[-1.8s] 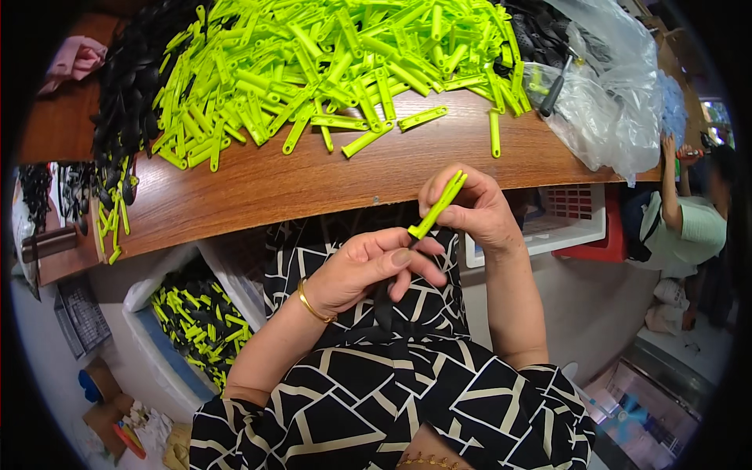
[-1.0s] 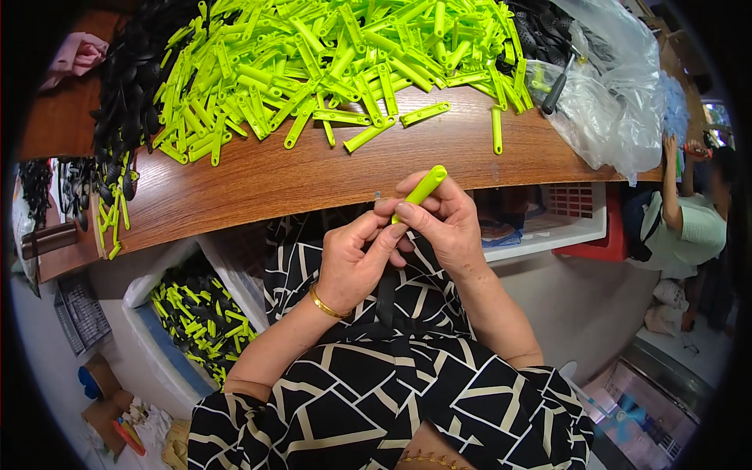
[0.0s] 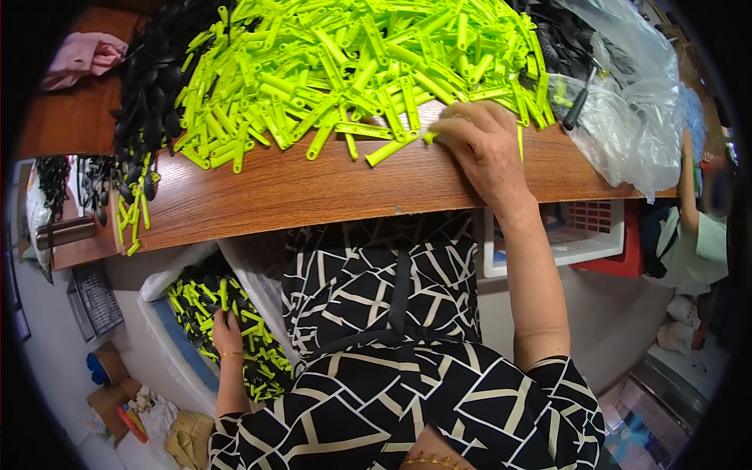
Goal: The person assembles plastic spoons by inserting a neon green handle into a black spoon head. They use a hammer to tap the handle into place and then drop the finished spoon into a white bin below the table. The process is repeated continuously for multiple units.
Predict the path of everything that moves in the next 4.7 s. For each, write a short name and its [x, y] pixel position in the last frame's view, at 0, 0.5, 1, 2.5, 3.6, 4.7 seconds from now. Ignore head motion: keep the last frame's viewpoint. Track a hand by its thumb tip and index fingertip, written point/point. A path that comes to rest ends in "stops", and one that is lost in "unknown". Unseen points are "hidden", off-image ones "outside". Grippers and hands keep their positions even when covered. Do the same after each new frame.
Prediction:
black perforated spoon head: hidden hidden [164, 87] [388, 214] [401, 259] [393, 226]
flat neon green handle half: [442, 133] [444, 143] [441, 141] [436, 208] [444, 193] [419, 151]
left hand: [236, 316]/[223, 312] [219, 165]/[209, 147] [176, 84]/[173, 78] [410, 217]/[407, 201] [425, 229]/[434, 221] [408, 190]/[418, 177]
right hand: [450, 138]/[446, 122] [451, 152]/[449, 139] [446, 149]/[446, 138] [452, 214]/[450, 197] [471, 200]/[463, 184] [505, 115]/[501, 103]

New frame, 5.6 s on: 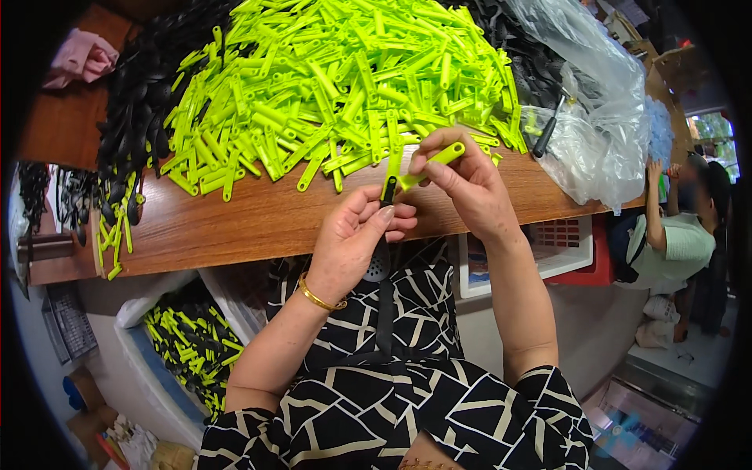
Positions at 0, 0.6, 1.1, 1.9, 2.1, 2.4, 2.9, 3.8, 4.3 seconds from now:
small hammer with black grip: [553, 120] [553, 120] [553, 120] [553, 120] [553, 120] [553, 120] [553, 120] [576, 144] [457, 246]
black perforated spoon head: [378, 244] [367, 255] [372, 258] [376, 267] [377, 266] [381, 289] [375, 290] [373, 279] [379, 276]
flat neon green handle half: [392, 172] [377, 177] [384, 184] [395, 202] [411, 217] [419, 252] [388, 231] [378, 219] [383, 212]
rounded neon green handle half: [437, 161] [444, 141] [421, 173] stops
rounded neon green handle half: hidden hidden [431, 132] [396, 197] [412, 214] [417, 250] [388, 228] [378, 218] [383, 210]
left hand: [390, 206]/[400, 191] [376, 216]/[382, 203] [381, 219]/[389, 208] [390, 226]/[397, 217] [398, 241]/[400, 234] [399, 275]/[409, 259] [382, 263]/[390, 259] [378, 254]/[388, 250] [383, 252]/[395, 249]
right hand: [431, 166]/[424, 142] [438, 138]/[442, 133] [434, 131]/[437, 111] [406, 199]/[404, 161] [406, 230]/[403, 205] [414, 265]/[407, 247] [434, 215]/[432, 169] [580, 159]/[572, 148] [481, 260]/[475, 243]

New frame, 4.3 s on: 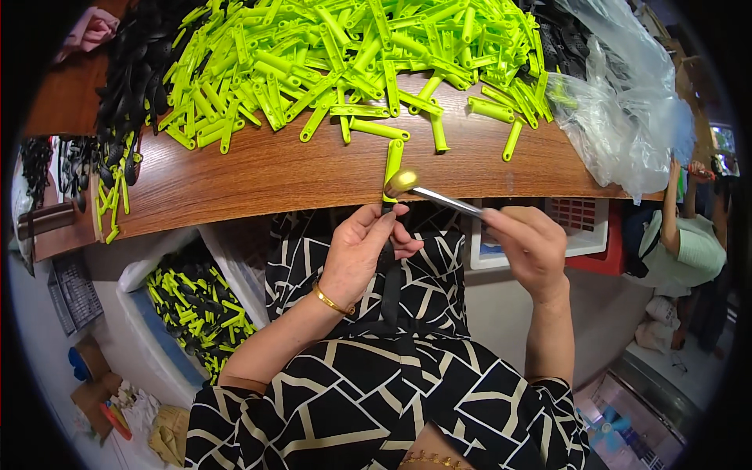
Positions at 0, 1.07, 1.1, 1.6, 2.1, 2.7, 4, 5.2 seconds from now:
small hammer with black grip: [472, 210] [576, 116] stops
black perforated spoon head: [384, 239] [197, 317] [197, 317] hidden hidden hidden hidden hidden
flat neon green handle half: [512, 140] [512, 140] [512, 140] [510, 131] [519, 138] [514, 150] [419, 211] [404, 178]
black perforated spoon head: hidden hidden hidden hidden [165, 75] [163, 62] [376, 216] [383, 248]
left hand: [390, 213]/[404, 210] [209, 300]/[207, 297] [202, 307]/[200, 305] [106, 166]/[95, 156] [176, 77]/[165, 76] [183, 47]/[177, 46] [388, 220]/[396, 203] [391, 223]/[402, 214]
right hand: [497, 230]/[492, 210] [557, 131]/[565, 115] [555, 132]/[563, 117] [519, 140]/[525, 131] [515, 139]/[517, 125] [509, 152]/[514, 144] [433, 214]/[428, 199] [408, 112]/[415, 97]

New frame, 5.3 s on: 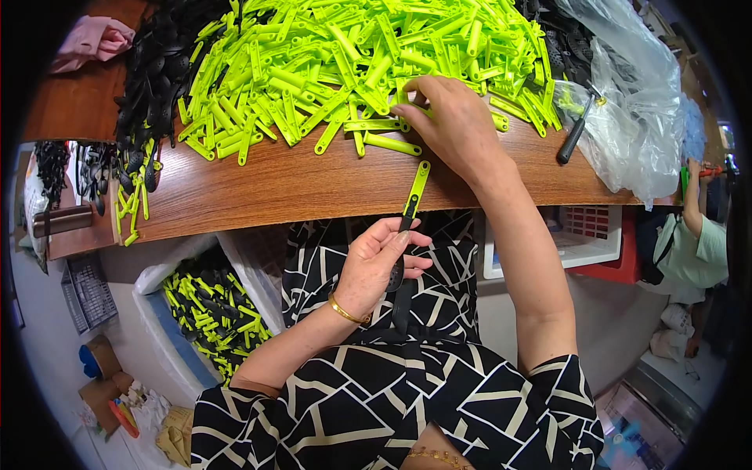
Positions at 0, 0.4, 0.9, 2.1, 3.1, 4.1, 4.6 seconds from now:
small hammer with black grip: [580, 122] [580, 122] [580, 122] [580, 122] [591, 154] [485, 223] [513, 229]
right hand: [404, 110]/[418, 94] [437, 101]/[434, 81] [479, 93]/[476, 73] [418, 194]/[423, 156] [578, 182]/[587, 158] [500, 243]/[498, 216] [508, 245]/[508, 224]

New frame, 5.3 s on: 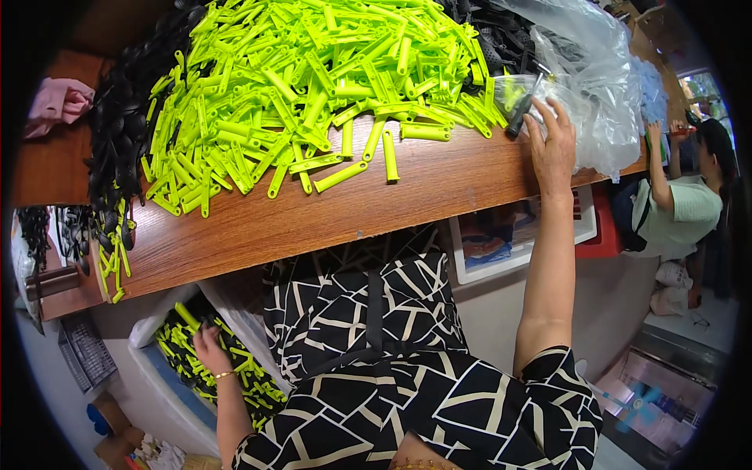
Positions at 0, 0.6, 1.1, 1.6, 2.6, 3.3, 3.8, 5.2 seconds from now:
black perforated spoon with green handle half: hidden hidden hidden hidden [175, 115] hidden hidden [185, 149]
black perforated spoon head: hidden hidden hidden hidden hidden [206, 71] [239, 71] [349, 308]
flat neon green handle half: hidden [419, 131] [418, 125] [406, 126] [419, 125] [419, 125] [419, 125] [406, 256]
left hand: [206, 330]/[207, 324] [129, 218]/[114, 204] [162, 101]/[156, 88] [97, 125]/[86, 116] [173, 71]/[178, 60] [207, 79]/[198, 69] [250, 72]/[259, 52] [374, 284]/[393, 275]
right hand: [530, 116]/[535, 100] [419, 134]/[425, 124] [437, 125]/[439, 115] [426, 125]/[429, 117] [435, 125]/[439, 119] [435, 124]/[432, 107] [435, 127]/[431, 111] [403, 272]/[387, 267]

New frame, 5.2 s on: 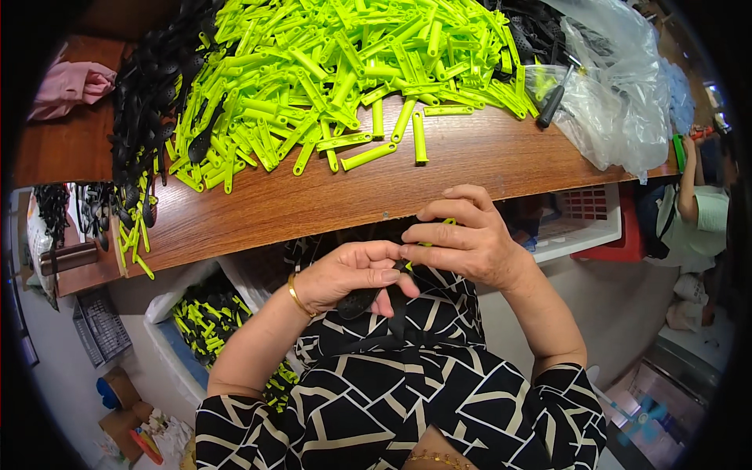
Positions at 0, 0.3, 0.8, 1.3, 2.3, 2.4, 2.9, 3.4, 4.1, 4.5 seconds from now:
small hammer with black grip: [559, 89] [559, 89] [559, 89] [559, 89] [559, 89] [559, 89] [559, 89] [559, 89] [576, 102] [527, 130]
black perforated spoon head: [369, 291] [381, 263] [378, 262] [380, 255] [377, 253] [376, 251] [376, 245] [372, 274] [391, 264] [396, 265]
flat neon green handle half: [430, 241] [402, 193] [392, 188] [394, 183] [396, 179] [398, 176] [403, 216] [397, 239] [397, 193] [398, 194]
rounded neon green handle half: hidden hidden hidden [475, 101] [432, 153] [414, 193] [403, 211] [398, 236] [398, 191] [400, 193]
left hand: [395, 268]/[416, 260] [395, 231]/[399, 219] [390, 222]/[393, 218] [389, 215]/[393, 214] [391, 218]/[392, 207] [391, 217]/[392, 201] [400, 230]/[400, 217] [389, 256]/[394, 251] [393, 217]/[412, 236] [399, 223]/[417, 234]
right hand: [427, 257]/[411, 251] [431, 185]/[425, 170] [440, 132]/[423, 120] [476, 108]/[475, 95] [447, 159]/[439, 143] [432, 195]/[421, 178] [419, 214]/[405, 187] [403, 239]/[404, 219] [579, 124]/[579, 103] [541, 170]/[536, 148]

